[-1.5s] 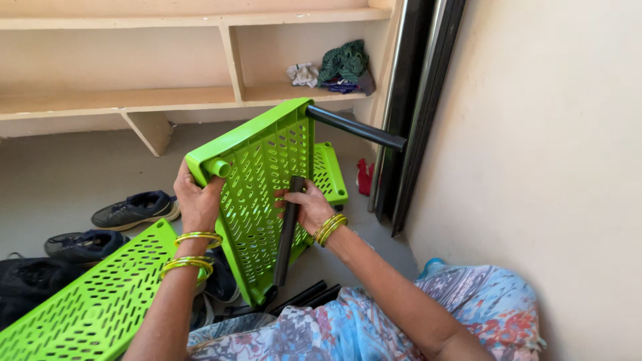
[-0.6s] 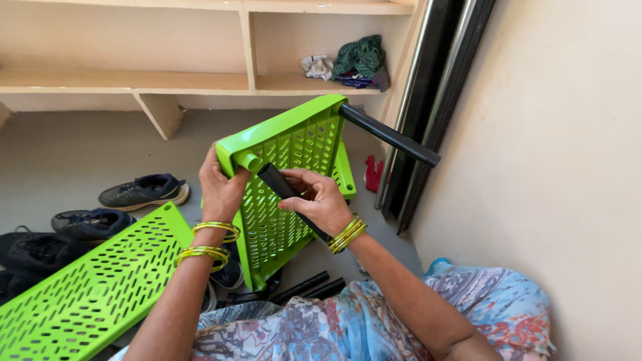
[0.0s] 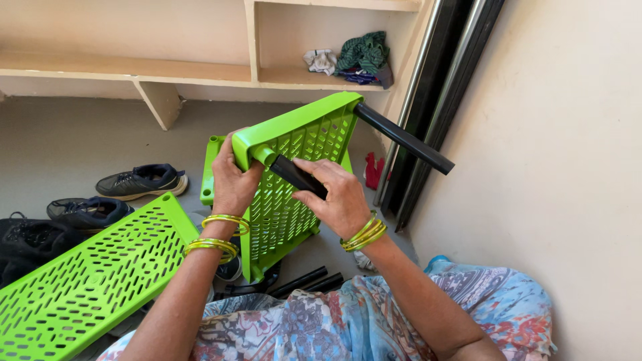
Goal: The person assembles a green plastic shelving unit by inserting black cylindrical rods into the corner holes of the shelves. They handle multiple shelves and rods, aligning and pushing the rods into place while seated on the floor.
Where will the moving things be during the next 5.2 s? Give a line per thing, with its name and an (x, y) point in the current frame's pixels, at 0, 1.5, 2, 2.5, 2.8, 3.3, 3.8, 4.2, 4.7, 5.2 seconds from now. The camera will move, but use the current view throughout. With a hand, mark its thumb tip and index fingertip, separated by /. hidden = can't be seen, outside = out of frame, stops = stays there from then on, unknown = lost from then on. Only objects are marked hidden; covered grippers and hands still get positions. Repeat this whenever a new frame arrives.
green perforated plastic shelf: (293, 183) (317, 180) (307, 180) (291, 182) (293, 184) (283, 183) (284, 181) (278, 180) stops
black cylindrical rod: (319, 189) (366, 213) (345, 197) (327, 179) (331, 184) (320, 176) (317, 178) (308, 176) stops
black cylindrical rod: (403, 138) (416, 130) (404, 120) (377, 103) (379, 106) (364, 98) (366, 99) (360, 97) stops
left hand: (262, 155)/(253, 135) (303, 185)/(290, 150) (290, 173)/(271, 145) (270, 167)/(251, 141) (274, 170)/(253, 144) (261, 164)/(242, 140) (259, 165)/(241, 143) (252, 161)/(236, 143) stops
right hand: (294, 197)/(296, 160) (325, 202)/(327, 175) (334, 215)/(323, 170) (342, 203)/(336, 168) (344, 204)/(338, 174) (342, 202)/(337, 169) (337, 197)/(336, 174) (324, 200)/(320, 168) stops

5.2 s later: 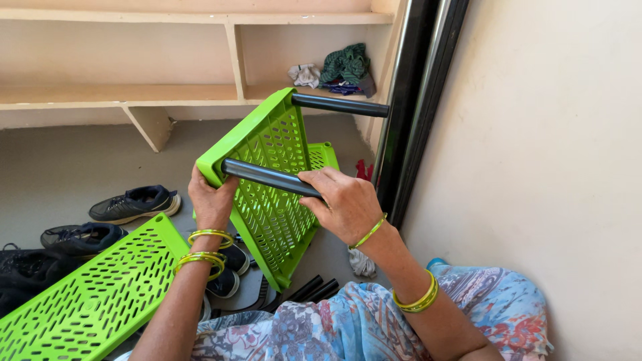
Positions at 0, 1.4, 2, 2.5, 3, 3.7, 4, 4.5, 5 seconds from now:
black cylindrical rod: (288, 183) (286, 178) (292, 189) (298, 188) (295, 188) (293, 191) (288, 195) (288, 197) (292, 200)
black cylindrical rod: (340, 105) (333, 103) (346, 109) (352, 110) (349, 109) (346, 110) (344, 111) (344, 111) (349, 117)
left hand: (235, 171)/(220, 158) (234, 169)/(218, 157) (238, 176)/(225, 159) (236, 168)/(231, 159) (231, 162)/(227, 157) stops
right hand: (302, 202)/(302, 176) (309, 199)/(308, 169) (309, 210)/(313, 188) (308, 211)/(314, 183) (302, 207)/(299, 177) (299, 209)/(297, 182) (294, 218)/(292, 185) (299, 216)/(293, 187) (298, 220)/(296, 190)

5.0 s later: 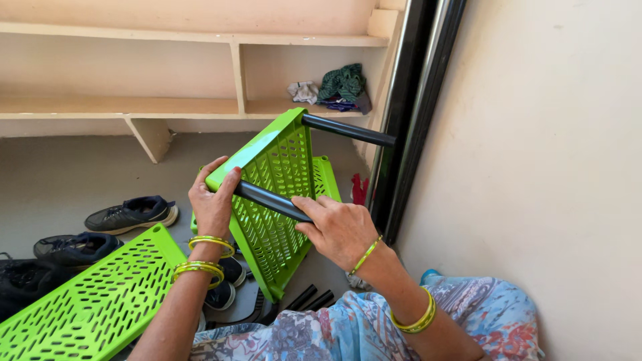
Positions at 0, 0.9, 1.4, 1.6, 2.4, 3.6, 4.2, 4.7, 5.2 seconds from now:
left hand: (237, 170)/(227, 159) (231, 168)/(223, 159) (228, 169)/(220, 161) (211, 164)/(222, 161) (222, 168)/(223, 158) (226, 170)/(218, 161) (243, 173)/(233, 162) (236, 170)/(228, 161) (236, 171)/(228, 162)
right hand: (298, 227)/(297, 199) (301, 229)/(294, 198) (294, 229)/(293, 204) (297, 235)/(293, 202) (295, 229)/(295, 197) (296, 228)/(294, 202) (302, 230)/(314, 215) (300, 233)/(293, 197) (295, 227)/(296, 193)

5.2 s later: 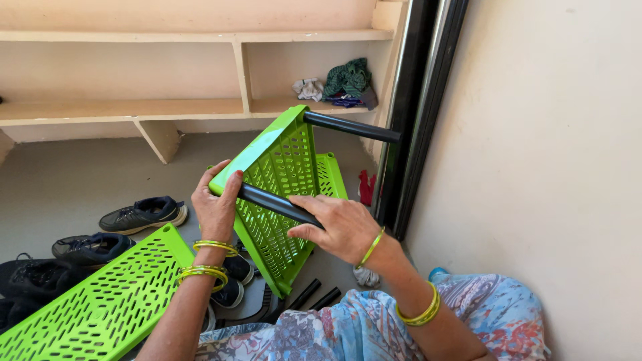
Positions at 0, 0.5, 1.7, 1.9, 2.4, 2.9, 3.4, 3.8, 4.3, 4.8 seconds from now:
black cylindrical rod: (298, 213) (305, 226) (302, 228) (300, 225) (304, 223) (280, 221) (289, 219) (281, 218) stops
black cylindrical rod: (352, 127) (362, 137) (363, 142) (359, 141) (359, 137) (354, 140) (355, 138) (350, 137) stops
left hand: (237, 173)/(229, 164) (248, 179)/(241, 168) (250, 182)/(243, 167) (247, 181)/(241, 167) (249, 181)/(242, 165) (233, 177)/(229, 162) (239, 178)/(235, 163) (232, 177)/(227, 162) stops
right hand: (295, 228)/(296, 194) (378, 158)/(386, 134) (387, 156)/(388, 146) (380, 155)/(384, 140) (379, 155)/(383, 140) (373, 158)/(376, 139) (374, 152)/(378, 137) (369, 155)/(375, 138) (368, 153)/(373, 135) (369, 160)/(376, 130)

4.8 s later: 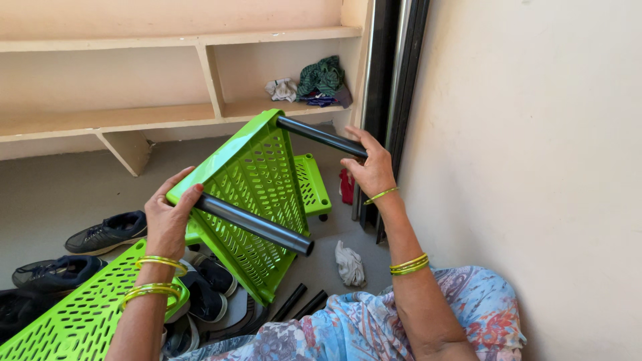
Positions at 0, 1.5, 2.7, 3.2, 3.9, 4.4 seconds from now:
black cylindrical rod: (255, 224) (253, 209) (251, 215) (258, 222) (255, 229) (254, 201)
black cylindrical rod: (322, 136) (302, 122) (310, 126) (314, 131) (321, 141) (309, 123)
left hand: (200, 187)/(194, 170) (186, 180)/(181, 171) (178, 179)/(185, 174) (194, 185)/(188, 174) (198, 190)/(195, 172) (191, 174)/(184, 164)
right hand: (345, 159)/(350, 128) (266, 220)/(274, 202) (263, 239)/(267, 209) (258, 245)/(269, 215) (343, 157)/(343, 141) (346, 176)/(334, 182)

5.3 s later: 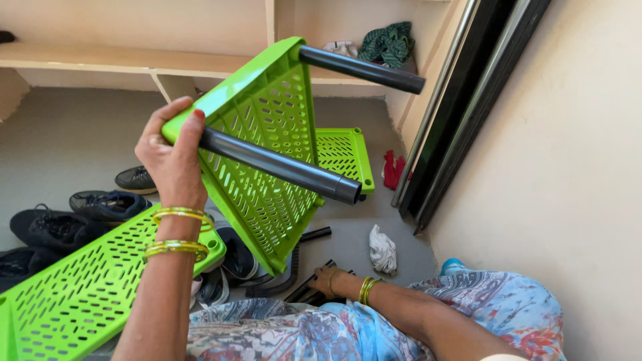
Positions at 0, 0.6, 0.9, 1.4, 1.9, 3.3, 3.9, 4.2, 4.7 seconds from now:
green perforated plastic shelf: (256, 150) (280, 165) (279, 179) (273, 191) (270, 187) (346, 187) (328, 208) (334, 174) (358, 192)
black cylindrical rod: (279, 164) (291, 190) (277, 190) (264, 173) (257, 161) hidden (252, 299) (288, 275) (347, 288)
black cylindrical rod: (361, 68) (379, 102) (373, 107) (346, 96) (335, 85) (217, 228) (202, 266) (213, 248) (262, 285)
black cylindrical rod: (311, 282) (332, 275) (344, 252) (341, 215) (340, 200) (377, 170) (348, 191) (486, 127) (423, 129)
left hand: (200, 113)/(189, 101) (229, 134)/(223, 122) (222, 142)/(217, 130) (206, 144)/(201, 135) (199, 137)/(194, 131) (321, 212)/(318, 194) (319, 201)/(303, 192) (297, 183)/(286, 173) (301, 193)/(297, 182)
right hand: (327, 296)/(314, 287) (334, 278)/(331, 271) (353, 252)/(352, 247) (352, 228)/(345, 213) (345, 215)/(339, 202) (379, 177)/(380, 158) (357, 195)/(346, 173) (457, 141)/(476, 125) (424, 141)/(426, 109)

